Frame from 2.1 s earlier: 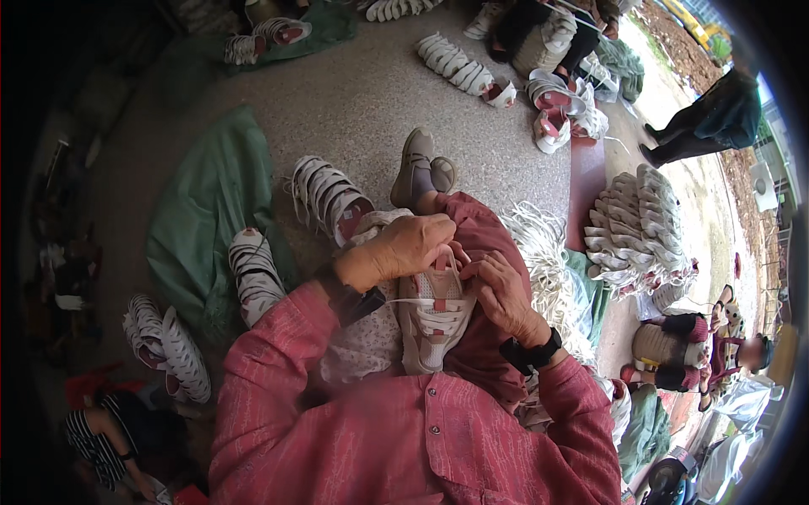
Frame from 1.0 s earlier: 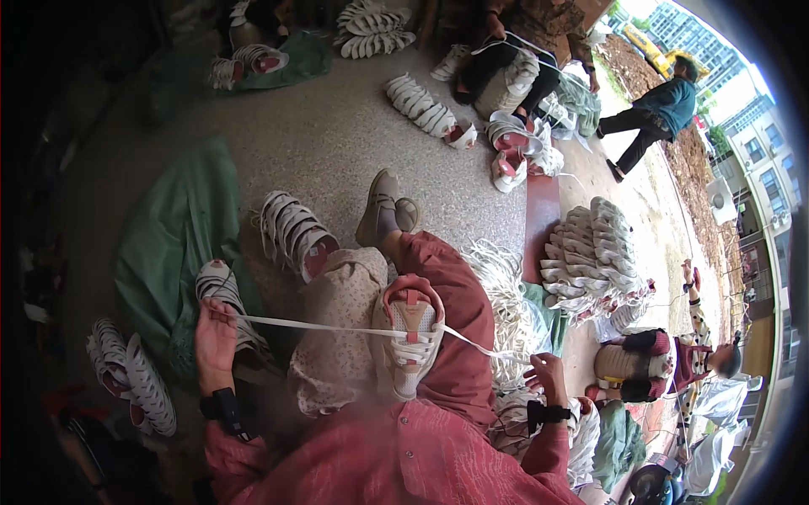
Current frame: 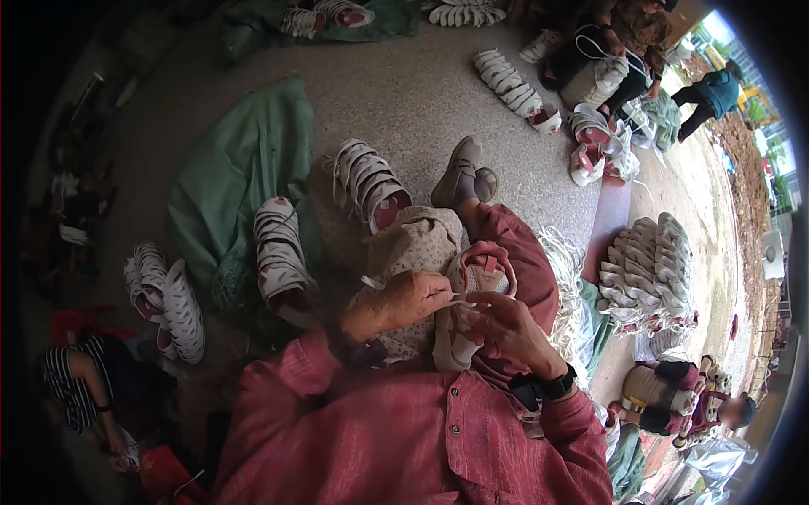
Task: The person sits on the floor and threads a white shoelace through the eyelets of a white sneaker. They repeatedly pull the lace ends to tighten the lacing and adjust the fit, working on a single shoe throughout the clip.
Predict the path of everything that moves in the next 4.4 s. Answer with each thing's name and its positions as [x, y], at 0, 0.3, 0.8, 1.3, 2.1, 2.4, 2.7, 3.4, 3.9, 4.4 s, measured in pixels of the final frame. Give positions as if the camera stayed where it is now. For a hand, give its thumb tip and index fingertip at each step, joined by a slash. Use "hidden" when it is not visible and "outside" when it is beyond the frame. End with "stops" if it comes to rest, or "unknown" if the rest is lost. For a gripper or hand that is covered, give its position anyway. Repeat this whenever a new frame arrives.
white shoelace: [463, 307] [464, 310] [464, 305] [466, 308] [486, 296] [488, 295] [505, 285] [478, 296] [479, 298] [487, 306]
left hand: [451, 297]/[445, 297] [457, 297]/[451, 297] [456, 295]/[466, 282] [457, 299]/[460, 286] [470, 312]/[468, 302] [477, 297]/[481, 285] [516, 329]/[533, 313] [347, 230]/[359, 230] [362, 264]/[361, 274] [498, 289]/[500, 285]
right hand: [477, 316]/[470, 301] [473, 318]/[467, 305] [483, 291]/[478, 284] [481, 293]/[474, 286] [648, 255]/[650, 253] [651, 262]/[650, 258] [647, 272]/[645, 256] [618, 310]/[614, 304] [584, 299]/[574, 303] [517, 306]/[511, 312]

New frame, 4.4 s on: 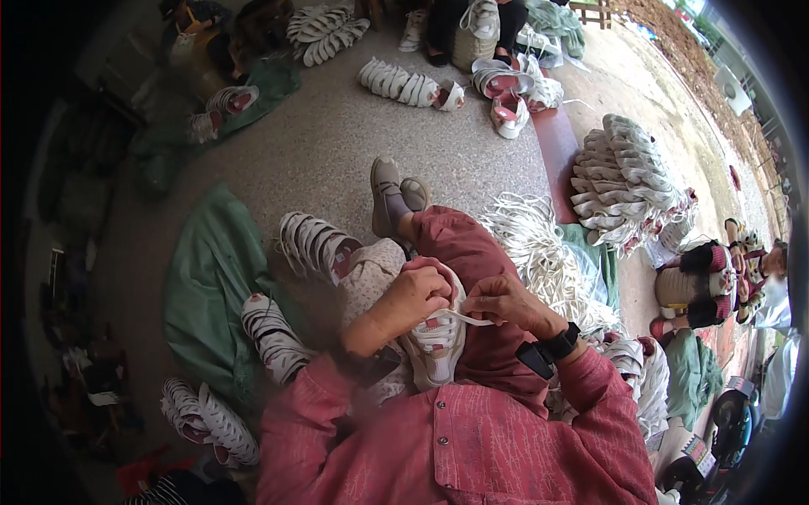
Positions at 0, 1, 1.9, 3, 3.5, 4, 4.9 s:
white shoelace: [442, 317] [453, 323] [425, 309] [401, 314] [401, 318] [400, 315] [428, 323]
left hand: [445, 297]/[446, 291] [449, 299]/[446, 297] [329, 291]/[327, 286] [274, 293]/[292, 290] [286, 298]/[302, 301] [323, 301]/[336, 304] [412, 307]/[405, 311]
right hand: [471, 303]/[470, 311] [471, 293]/[466, 294] [466, 283]/[455, 282] [470, 301]/[476, 295] [461, 289]/[457, 276] [421, 305]/[412, 301] [422, 309]/[412, 303]

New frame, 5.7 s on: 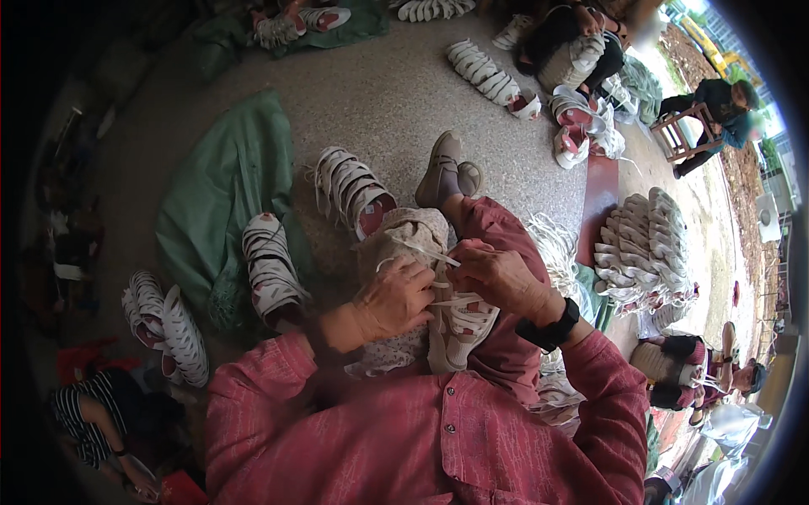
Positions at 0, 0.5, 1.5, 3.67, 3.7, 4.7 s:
white shoelace: [458, 302] [473, 293] [478, 288] [480, 292] [479, 292] [470, 294]
left hand: [434, 311]/[428, 300] [449, 305]/[441, 298] [455, 277]/[449, 284] [482, 285]/[486, 274] [483, 286]/[487, 277] [499, 257]/[496, 248]
right hand: [466, 290]/[460, 279] [581, 248]/[584, 247] [511, 294]/[512, 290] [513, 308]/[514, 287] [511, 306]/[513, 287] [509, 299]/[506, 290]

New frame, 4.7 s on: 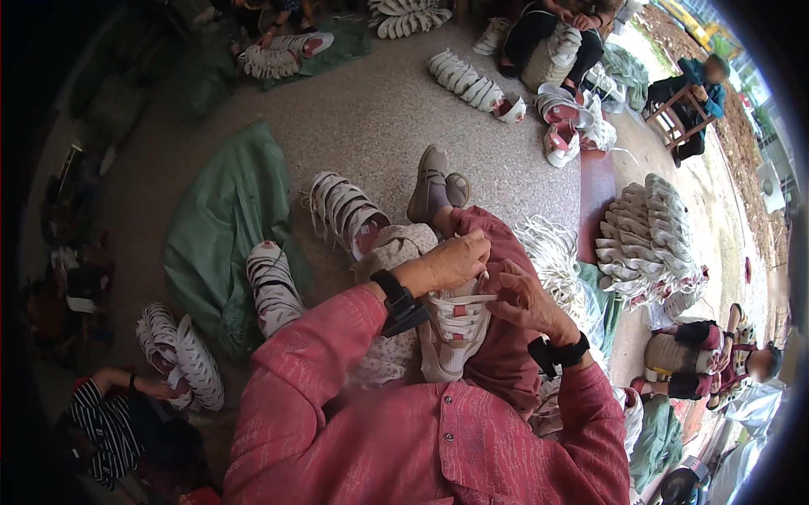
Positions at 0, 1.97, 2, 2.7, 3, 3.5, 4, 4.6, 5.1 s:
white and pink sneaker upper: [455, 321] [452, 325] [452, 324] [420, 289] [375, 295] [393, 294] [444, 362] hidden hidden
white shoelace: [460, 304] [461, 307] [461, 306] [379, 272] [342, 287] [366, 289] hidden hidden hidden
white and pink sneaker upper: hidden hidden hidden [474, 314] [452, 320] [625, 272] [469, 296] [451, 323] [440, 322]
left hand: [485, 265]/[482, 256] [455, 323]/[460, 283] [455, 322]/[459, 282] [368, 293]/[366, 265] [324, 290]/[324, 266] [365, 299]/[364, 275] [475, 299]/[481, 275] [458, 293]/[443, 252] [461, 280]/[457, 249]
right hand: [496, 306]/[493, 297] [476, 331]/[488, 276] [483, 325]/[494, 274] [503, 285]/[486, 281] [470, 293]/[471, 276] [620, 263]/[609, 248] [499, 244]/[498, 232] [479, 282]/[473, 255] [478, 274]/[470, 255]

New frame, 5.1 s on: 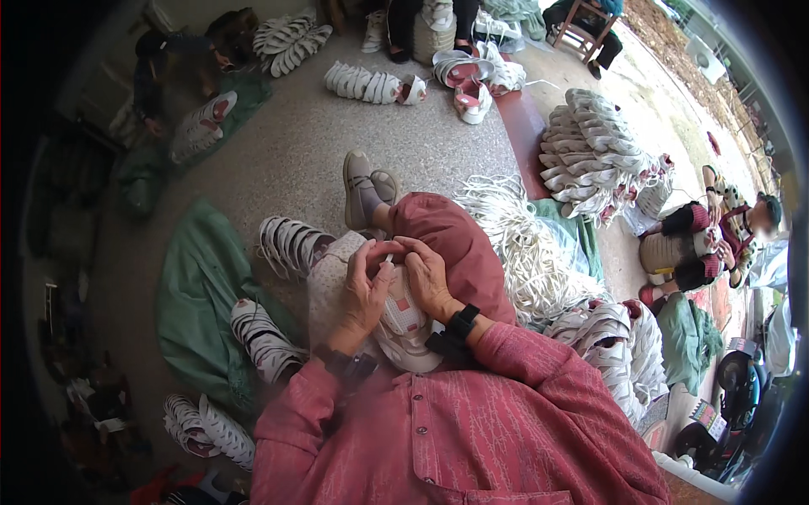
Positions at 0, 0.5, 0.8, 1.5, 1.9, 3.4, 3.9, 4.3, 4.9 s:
white and pink sneaker upper: [399, 311] [404, 305] [401, 307] [402, 305] [396, 301] [396, 301] [410, 301] stops
white shoelace: hidden hidden hidden [502, 236] [383, 283] [394, 347] [412, 351] [407, 351] [400, 351]
left hand: [389, 264]/[378, 238] [407, 269]/[387, 228] [424, 282]/[414, 248] [429, 281]/[427, 229] [307, 330]/[309, 338] [194, 376]/[198, 367] [400, 319]/[392, 303] [406, 330]/[390, 318] [411, 327]/[404, 315]
right hand: [410, 252]/[397, 238] [529, 254]/[526, 245] [510, 279]/[515, 263] [456, 252]/[452, 246] [435, 281]/[431, 276] [647, 248]/[642, 241] [459, 291]/[454, 283] [430, 315]/[426, 310] [429, 321]/[428, 319]

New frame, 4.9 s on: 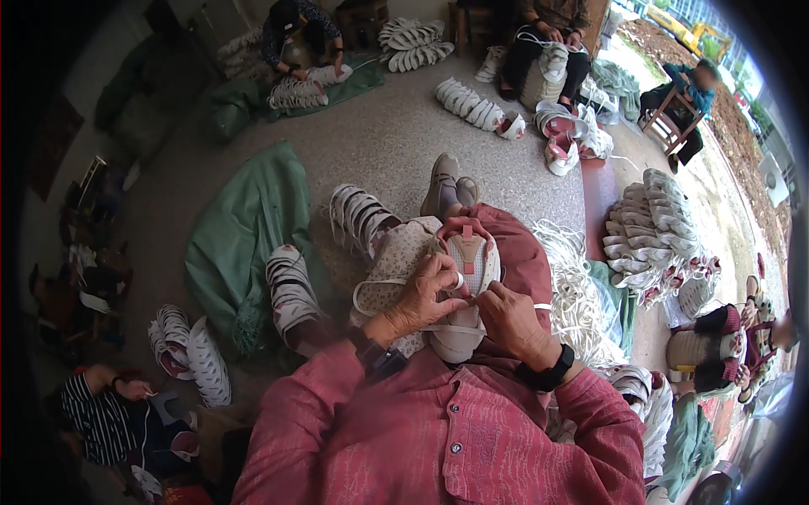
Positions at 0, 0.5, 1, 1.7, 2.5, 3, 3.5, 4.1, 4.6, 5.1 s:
white shoelace: [442, 327] [455, 330] [450, 331] [454, 331] [433, 328] [455, 329] [385, 316] [535, 304] [461, 295] [468, 296]
left hand: [463, 306]/[461, 292] [468, 309]/[466, 293] [463, 312]/[462, 290] [463, 310]/[463, 291] [466, 317]/[465, 280] [461, 307]/[454, 293] [294, 289]/[288, 287] [463, 310]/[444, 313] [275, 296]/[277, 316] [182, 311]/[185, 316]
right hand: [481, 308]/[482, 305] [496, 298]/[493, 293] [486, 313]/[490, 308] [479, 306]/[480, 301] [480, 306]/[469, 296] [478, 303]/[473, 291] [490, 307]/[477, 286] [649, 317]/[639, 326] [702, 342]/[700, 333] [701, 351]/[698, 340]

